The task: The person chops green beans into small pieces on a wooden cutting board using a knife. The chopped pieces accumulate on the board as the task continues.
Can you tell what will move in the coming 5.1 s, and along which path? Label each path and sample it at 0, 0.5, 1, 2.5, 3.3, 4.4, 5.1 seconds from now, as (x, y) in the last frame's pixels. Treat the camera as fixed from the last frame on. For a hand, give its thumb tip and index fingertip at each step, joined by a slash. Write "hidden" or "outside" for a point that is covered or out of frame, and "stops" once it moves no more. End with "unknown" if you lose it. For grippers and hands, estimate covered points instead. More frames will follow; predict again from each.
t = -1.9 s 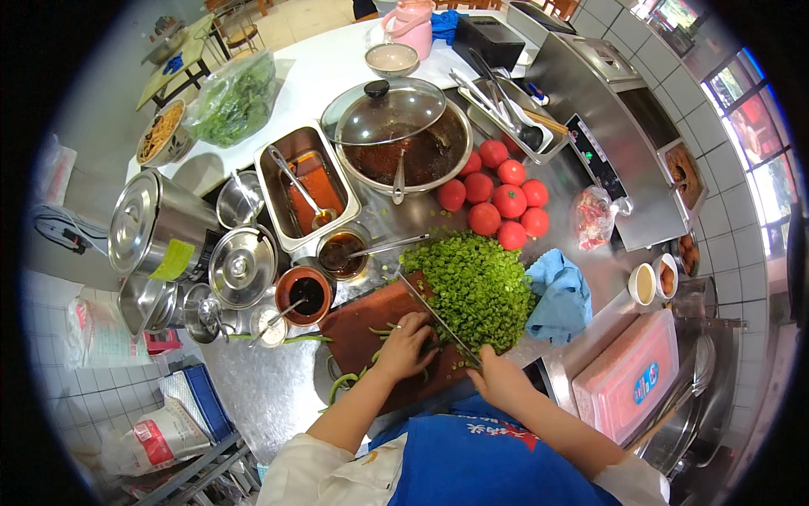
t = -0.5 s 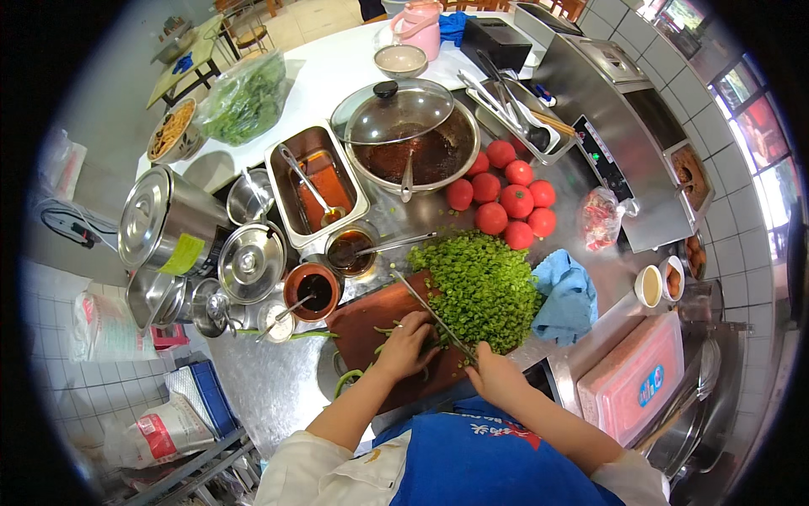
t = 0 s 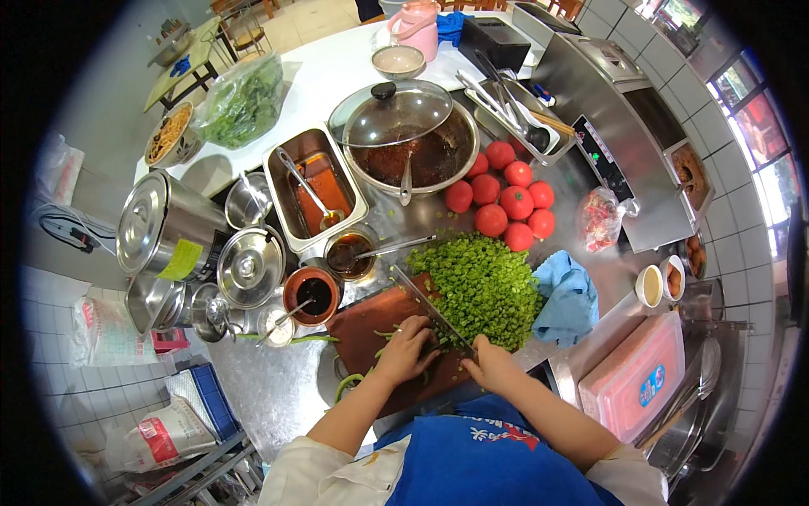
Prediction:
kitchen cleaver: (434, 311) (434, 318) (432, 314) (429, 327) (422, 320) (454, 303) (452, 309)
long green bean: (308, 339) (308, 339) (308, 339) (308, 339) (308, 339) (309, 339) (328, 401)
left hand: (437, 353)/(431, 339) (435, 352)/(426, 339) (433, 355)/(428, 338) (425, 358)/(418, 345) (425, 357)/(419, 344) (331, 354)/(333, 335) (357, 386)/(342, 359)
right hand: (462, 361)/(475, 350) (471, 369)/(486, 356) (460, 364)/(474, 352) (463, 374)/(477, 363) (457, 371)/(471, 360) (484, 353)/(495, 340) (479, 355)/(493, 343)

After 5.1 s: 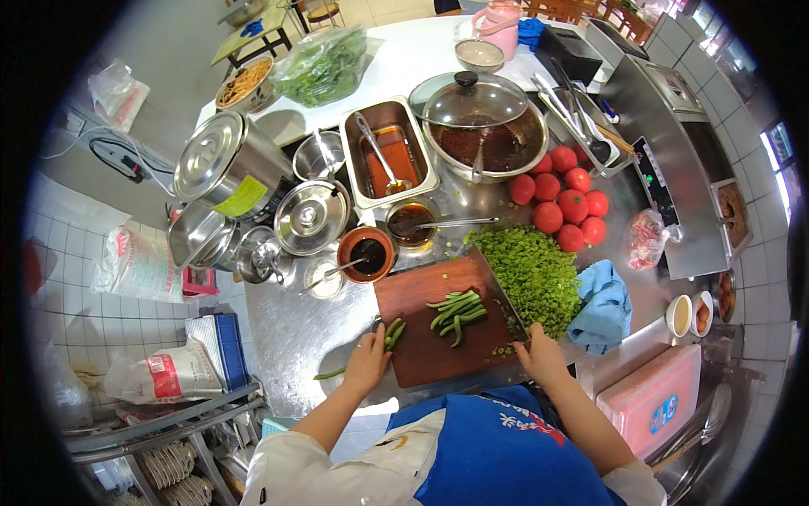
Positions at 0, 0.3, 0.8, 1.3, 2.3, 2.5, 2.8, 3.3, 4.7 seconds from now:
bunch of green beans: (458, 312) (458, 312) (468, 312) (465, 310) (461, 312) (461, 312) (461, 312) (461, 313) (477, 309)
long green bean: (355, 363) (386, 325) (411, 323) (410, 324) (416, 325) (416, 325) (416, 325) (416, 325) (414, 334)
pair of curved green beans: (392, 334) (428, 288) hidden hidden (466, 338) (466, 338) (470, 335) (470, 333) hidden
left hand: (388, 353)/(380, 323) (424, 314)/(422, 283) (476, 332)/(465, 289) (461, 337)/(467, 330) (467, 387)/(471, 380) (471, 381)/(465, 373) (458, 338)/(449, 335) (457, 343)/(453, 320) (482, 327)/(469, 281)

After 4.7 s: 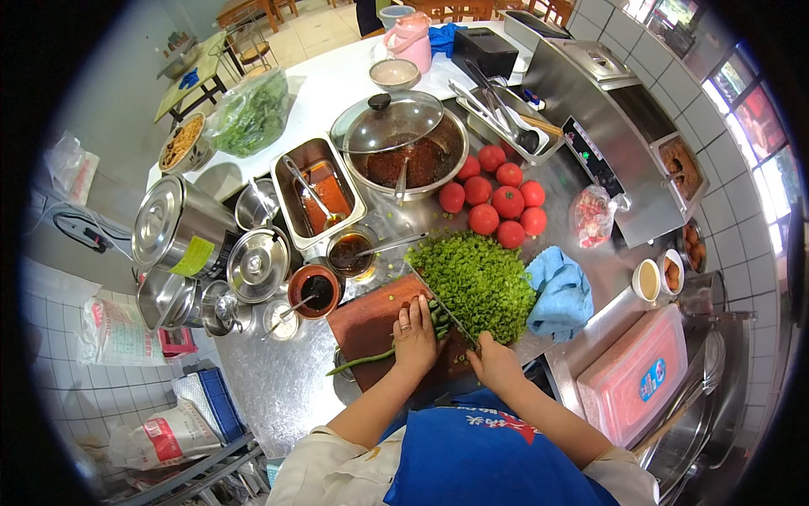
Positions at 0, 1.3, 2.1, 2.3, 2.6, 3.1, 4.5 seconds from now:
left hand: (443, 338)/(419, 297) (437, 348)/(434, 333) (433, 344)/(430, 332) stops

